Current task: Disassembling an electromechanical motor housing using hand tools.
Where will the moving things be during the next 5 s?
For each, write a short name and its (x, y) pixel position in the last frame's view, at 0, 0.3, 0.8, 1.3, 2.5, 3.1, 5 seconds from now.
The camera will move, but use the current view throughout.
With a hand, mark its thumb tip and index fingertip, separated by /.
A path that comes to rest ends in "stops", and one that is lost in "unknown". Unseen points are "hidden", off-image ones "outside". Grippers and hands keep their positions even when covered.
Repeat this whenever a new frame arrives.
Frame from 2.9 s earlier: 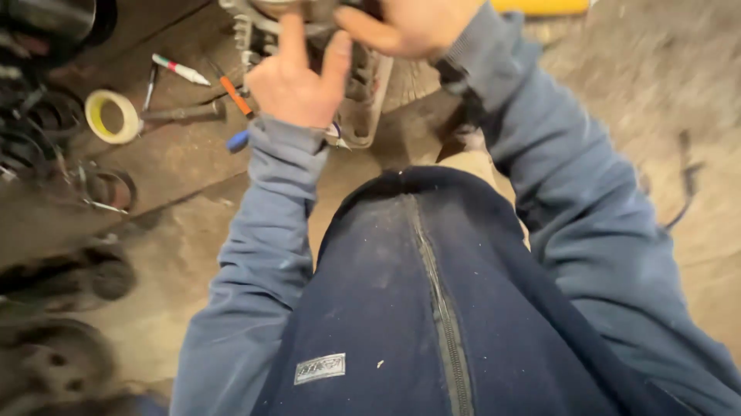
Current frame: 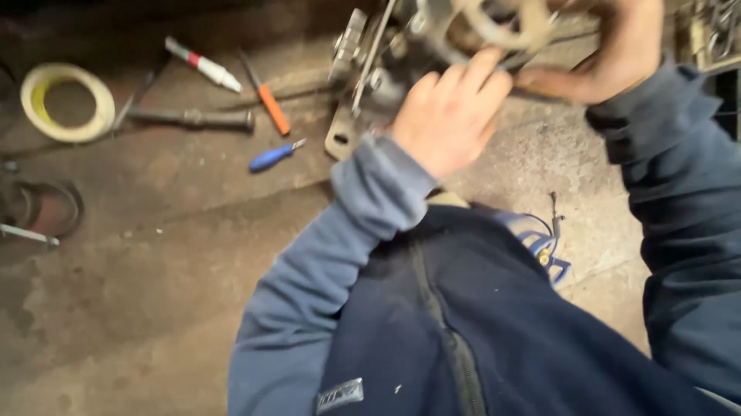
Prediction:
metal motor assembly with slotted end cover, shaft and wires: (452, 40) outside outside (476, 4) (468, 35) (465, 34) (461, 42)
left hand: (492, 113)/(501, 83) (523, 96)/(509, 83) (525, 72)/(513, 76) (506, 79)/(495, 85) (512, 82)/(502, 81) (505, 88)/(496, 89) (461, 93)/(505, 22)
right hand: (529, 77)/(562, 0) (520, 75)/outside (532, 55)/(534, 22) (524, 77)/(557, 19) (534, 51)/outside (510, 58)/outside unknown

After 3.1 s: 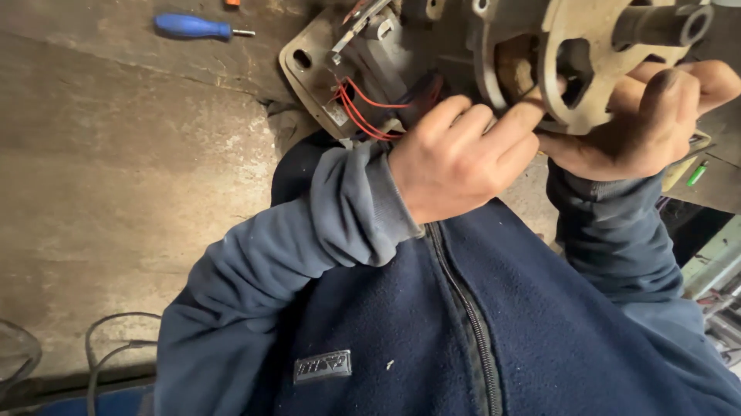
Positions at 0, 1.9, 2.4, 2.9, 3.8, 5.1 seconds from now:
metal motor assembly with slotted end cover, shaft and wires: (515, 58) (501, 56) (481, 32) (447, 20) (531, 26) outside
left hand: (511, 147)/(502, 141) (468, 125)/(572, 94) (465, 96)/outside (462, 38)/outside (470, 51)/outside (439, 46)/outside

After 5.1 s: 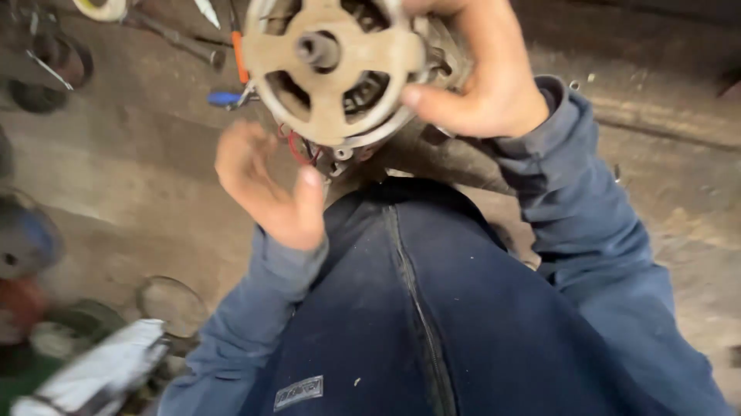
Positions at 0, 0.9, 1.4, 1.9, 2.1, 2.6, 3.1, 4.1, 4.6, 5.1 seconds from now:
metal motor assembly with slotted end cover, shaft and wires: (336, 67) (347, 88) (374, 87) (383, 69) (364, 94) (344, 66) (367, 26) (312, 12) (318, 12) (325, 10)
left hand: (319, 176)/(255, 141) (444, 134)/(356, 86) (451, 100)/(359, 77) (397, 172)/(334, 162) (362, 162)/(289, 177) (314, 160)/(274, 123) (283, 114)/(250, 50) (406, 97)/(358, 85) (412, 81)/(368, 64) (416, 84)/(354, 65)
right hand: (409, 97)/(420, 6) (432, 113)/(377, 31) (434, 81)/outside (434, 78)/outside (441, 5)/outside outside outside (430, 35)/outside (421, 31)/outside (420, 17)/outside

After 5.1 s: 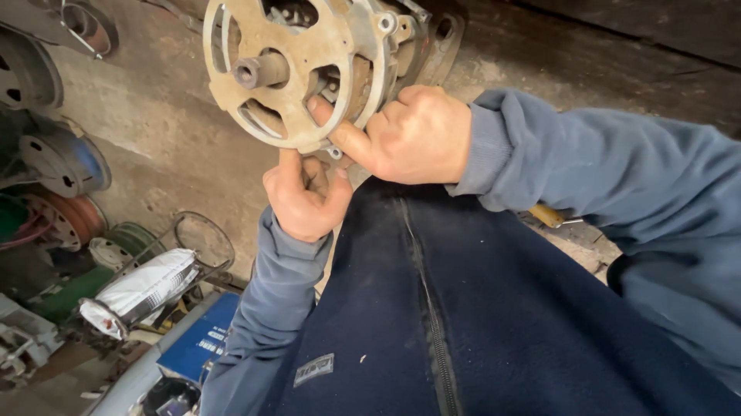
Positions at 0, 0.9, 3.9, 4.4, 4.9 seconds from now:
metal motor assembly with slotted end cover, shaft and wires: (313, 69) (321, 101) (275, 88) (252, 93) (262, 90)
left hand: (336, 166)/(306, 118) (356, 161)/(304, 119) (296, 156)/(226, 103) (268, 168)/(221, 105) (290, 168)/(249, 109)
right hand: (362, 145)/(317, 99) (373, 130)/(322, 94) unknown

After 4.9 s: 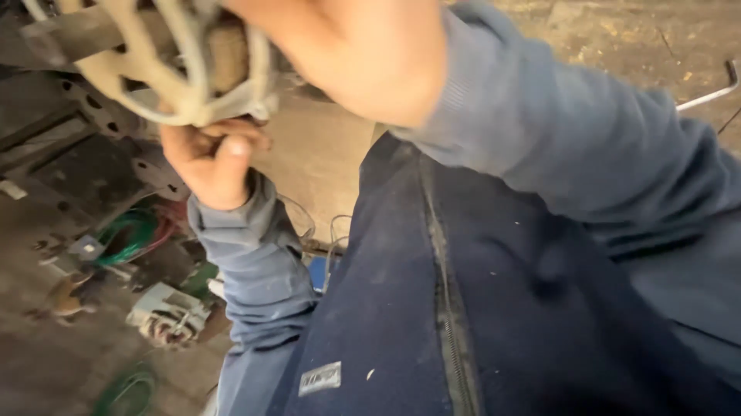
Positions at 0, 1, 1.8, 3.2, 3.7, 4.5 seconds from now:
metal motor assembly with slotted end cover, shaft and wires: (174, 58) (209, 18) (182, 43) (192, 21) (203, 2) (192, 1)
silver combination wrench: hidden (400, 40) (389, 8) outside (334, 82) outside
left hand: (239, 143)/(181, 86) (228, 128)/(207, 109) (225, 140)/(189, 111) (240, 123)/(200, 65) (242, 117)/(229, 87) (242, 115)/(207, 67)

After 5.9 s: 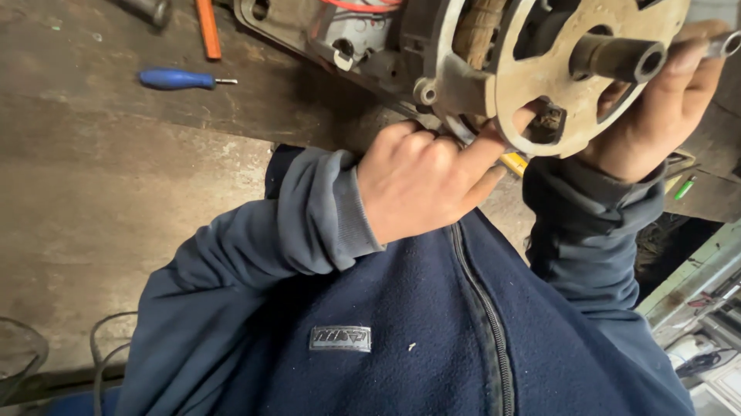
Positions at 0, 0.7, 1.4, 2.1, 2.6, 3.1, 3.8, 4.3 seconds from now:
metal motor assembly with slotted end cover, shaft and wires: (515, 67) (518, 76) (519, 88) (511, 97) (515, 100) (521, 94) (517, 98) (512, 90)
silver combination wrench: (683, 60) (608, 150) (616, 147) (623, 145) (619, 147) (614, 149) (609, 151) (606, 152)
left hand: (499, 164)/(496, 142) (495, 169)/(500, 140) (490, 164)/(514, 119) (496, 168)/(502, 134) (496, 168)/(525, 116) (493, 165)/(522, 122) (498, 166)/(528, 112) (493, 165)/(507, 130)
right hand: (694, 64)/(656, 66) (645, 162)/(642, 137) outside/(717, 69) (657, 165)/(643, 137) (678, 97)/(619, 112) (648, 153)/(644, 129) unknown

